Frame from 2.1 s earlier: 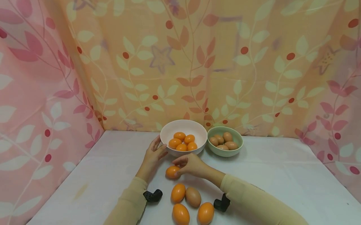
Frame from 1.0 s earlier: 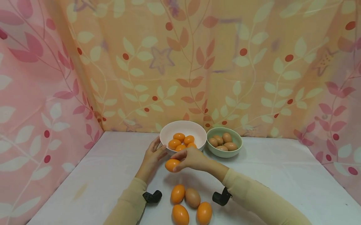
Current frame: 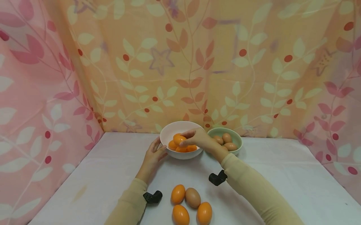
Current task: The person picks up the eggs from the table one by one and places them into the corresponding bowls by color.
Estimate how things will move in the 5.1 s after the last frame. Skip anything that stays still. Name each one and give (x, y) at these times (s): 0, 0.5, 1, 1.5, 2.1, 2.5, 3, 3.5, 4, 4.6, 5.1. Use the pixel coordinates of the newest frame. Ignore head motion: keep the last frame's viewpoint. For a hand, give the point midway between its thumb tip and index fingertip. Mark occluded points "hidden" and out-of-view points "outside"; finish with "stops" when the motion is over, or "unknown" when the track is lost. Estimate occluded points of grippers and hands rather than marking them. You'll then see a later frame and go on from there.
right hand: (178, 141) (181, 139) (181, 139) (181, 140) (183, 138) (185, 141) (196, 164) (198, 176) (194, 181) (193, 188) (192, 193)

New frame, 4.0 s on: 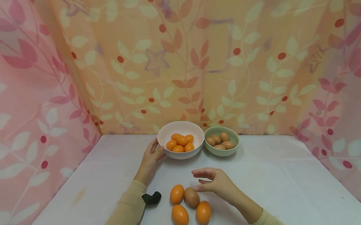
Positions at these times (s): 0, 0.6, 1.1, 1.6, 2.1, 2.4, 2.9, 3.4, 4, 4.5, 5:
brown egg: (191, 198) (191, 198) (191, 198) (191, 197) (191, 197) (191, 197) (191, 197) (195, 186) (202, 175) (215, 158) (221, 144)
right hand: (193, 181) (192, 187) (191, 193) (189, 195) (189, 195) (189, 195) (189, 196) (193, 184) (202, 173) (214, 154) (221, 140)

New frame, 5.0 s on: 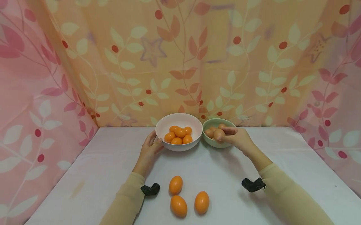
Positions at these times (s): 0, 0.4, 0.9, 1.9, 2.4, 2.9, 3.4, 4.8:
right hand: (220, 132) (218, 128) (218, 127) (219, 129) (217, 143) (211, 167) (207, 188) (199, 205)

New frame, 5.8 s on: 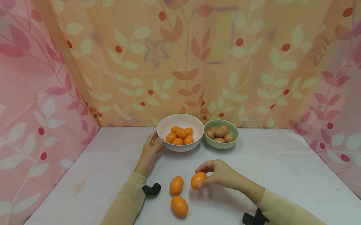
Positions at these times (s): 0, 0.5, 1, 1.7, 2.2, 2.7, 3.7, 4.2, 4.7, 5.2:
orange egg: (199, 181) (197, 163) (192, 151) (188, 137) (187, 135) (187, 135) (189, 138) (193, 136) stops
right hand: (196, 180) (194, 163) (189, 151) (185, 136) (184, 133) (183, 134) (184, 136) (185, 139) (184, 153) (179, 168)

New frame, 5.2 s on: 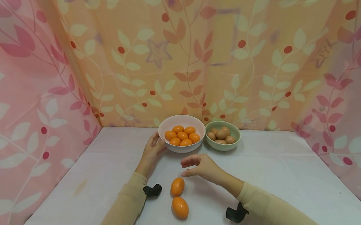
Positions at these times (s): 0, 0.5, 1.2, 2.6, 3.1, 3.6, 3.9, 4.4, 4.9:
orange egg: (178, 187) (178, 187) (177, 187) (178, 186) (180, 171) (185, 150) (186, 143) (186, 139) (184, 136)
right hand: (180, 169) (178, 179) (174, 184) (174, 186) (177, 170) (182, 149) (183, 142) (182, 137) (181, 135)

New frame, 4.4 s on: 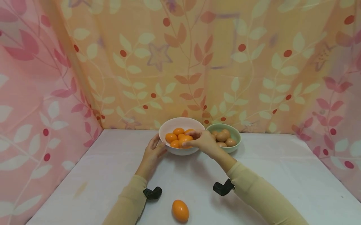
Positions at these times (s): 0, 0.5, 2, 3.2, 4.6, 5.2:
right hand: (183, 140) (182, 137) (180, 137) (183, 139) (182, 180) (177, 201)

